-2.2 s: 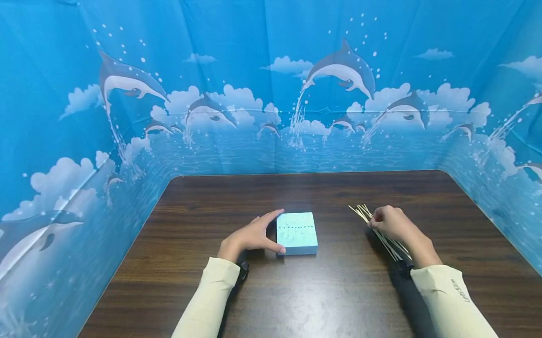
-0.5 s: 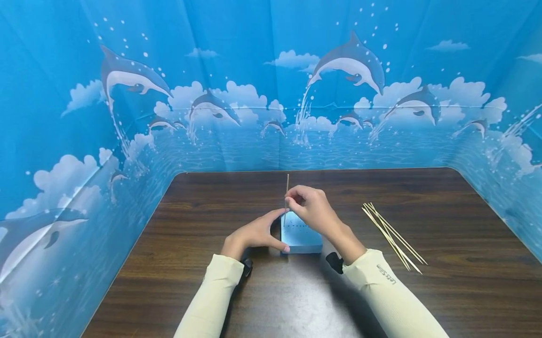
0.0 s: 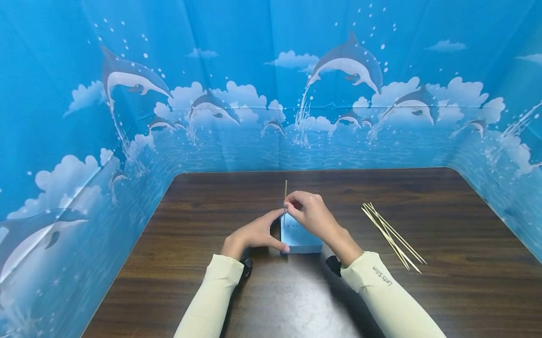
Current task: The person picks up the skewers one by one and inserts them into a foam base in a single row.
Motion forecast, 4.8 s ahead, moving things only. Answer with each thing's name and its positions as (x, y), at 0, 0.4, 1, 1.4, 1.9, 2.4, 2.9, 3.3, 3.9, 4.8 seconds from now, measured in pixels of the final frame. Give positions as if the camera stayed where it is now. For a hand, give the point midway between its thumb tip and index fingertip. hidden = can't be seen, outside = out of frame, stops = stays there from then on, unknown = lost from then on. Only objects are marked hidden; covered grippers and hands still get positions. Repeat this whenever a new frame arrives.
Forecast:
thin bamboo skewer: hidden hidden hidden hidden (392, 228) (359, 198) (303, 192) (292, 195) (290, 202) (290, 203)
right hand: (279, 205) (308, 201) (375, 217) (379, 226) (379, 226) (351, 193) (299, 192) (288, 194) (284, 206) (364, 209)

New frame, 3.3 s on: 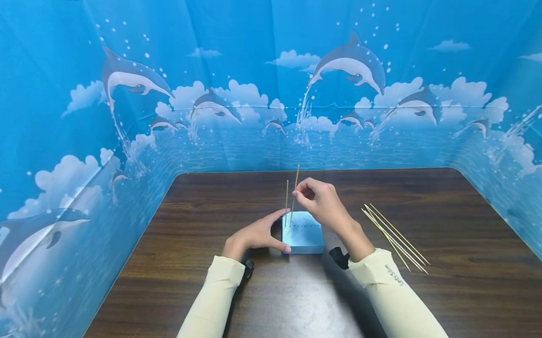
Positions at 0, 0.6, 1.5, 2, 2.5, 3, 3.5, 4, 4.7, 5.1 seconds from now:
thin bamboo skewer: hidden hidden hidden hidden (392, 238) (388, 226) (325, 191) (299, 194) (297, 203) (297, 204)
right hand: (289, 194) (286, 206) (366, 209) (379, 223) (380, 233) (379, 226) (322, 194) (293, 198) (292, 210) (293, 212)

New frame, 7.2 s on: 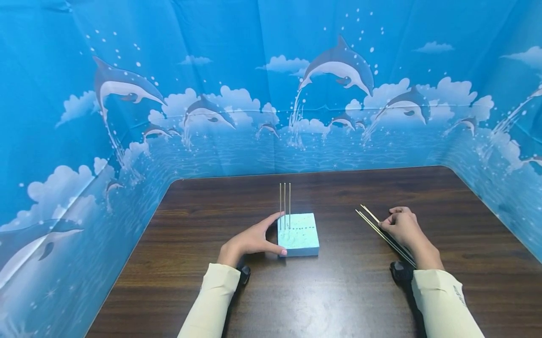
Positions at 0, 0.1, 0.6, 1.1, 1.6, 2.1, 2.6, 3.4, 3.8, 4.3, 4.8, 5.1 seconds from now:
thin bamboo skewer: (390, 234) (391, 233) (392, 233) (370, 201) (306, 190) (298, 195) (294, 200) (293, 205) stops
right hand: (378, 229) (378, 229) (379, 230) (364, 201) (303, 194) (294, 196) (290, 205) (307, 201) (364, 199) (381, 215) (383, 225) (384, 228)

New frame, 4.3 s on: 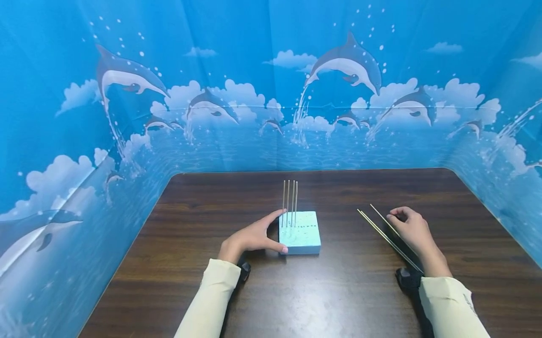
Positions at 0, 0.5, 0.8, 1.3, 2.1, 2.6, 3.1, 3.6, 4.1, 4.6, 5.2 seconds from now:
thin bamboo skewer: (397, 233) (398, 233) (399, 232) (379, 209) (309, 194) (302, 198) (301, 202) stops
right hand: (383, 215) (386, 226) (387, 228) (372, 206) (305, 197) (298, 204) (297, 208) (335, 203) (375, 206) (377, 227) (379, 236)

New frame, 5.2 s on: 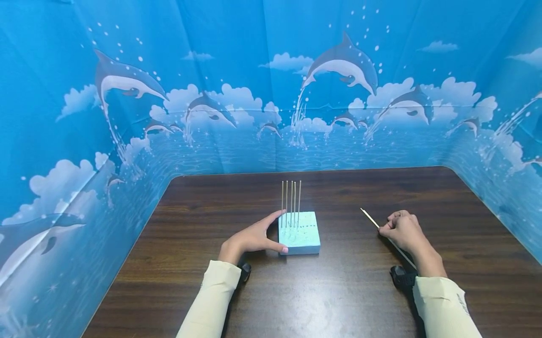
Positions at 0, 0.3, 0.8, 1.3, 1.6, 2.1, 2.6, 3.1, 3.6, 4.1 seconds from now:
thin bamboo skewer: (390, 238) (392, 238) (385, 213) (335, 193) (314, 195) (309, 194) (305, 203) stops
right hand: (378, 235) (379, 235) (379, 209) (332, 194) (311, 195) (303, 196) (301, 208) (302, 206) (343, 203) (376, 219)

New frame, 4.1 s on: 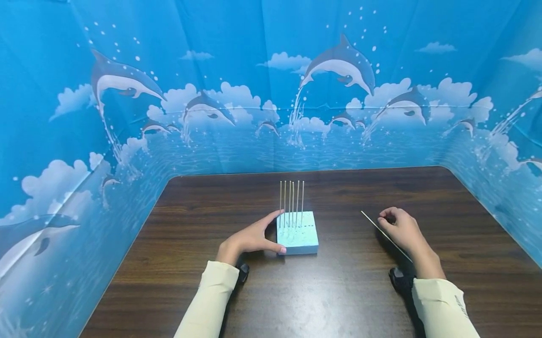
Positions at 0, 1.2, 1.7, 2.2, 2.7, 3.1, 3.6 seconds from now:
thin bamboo skewer: (392, 241) (391, 238) (381, 223) (334, 198) (312, 190) (308, 193) (304, 197)
right hand: (373, 218) (374, 232) (370, 219) (335, 195) (312, 189) unknown

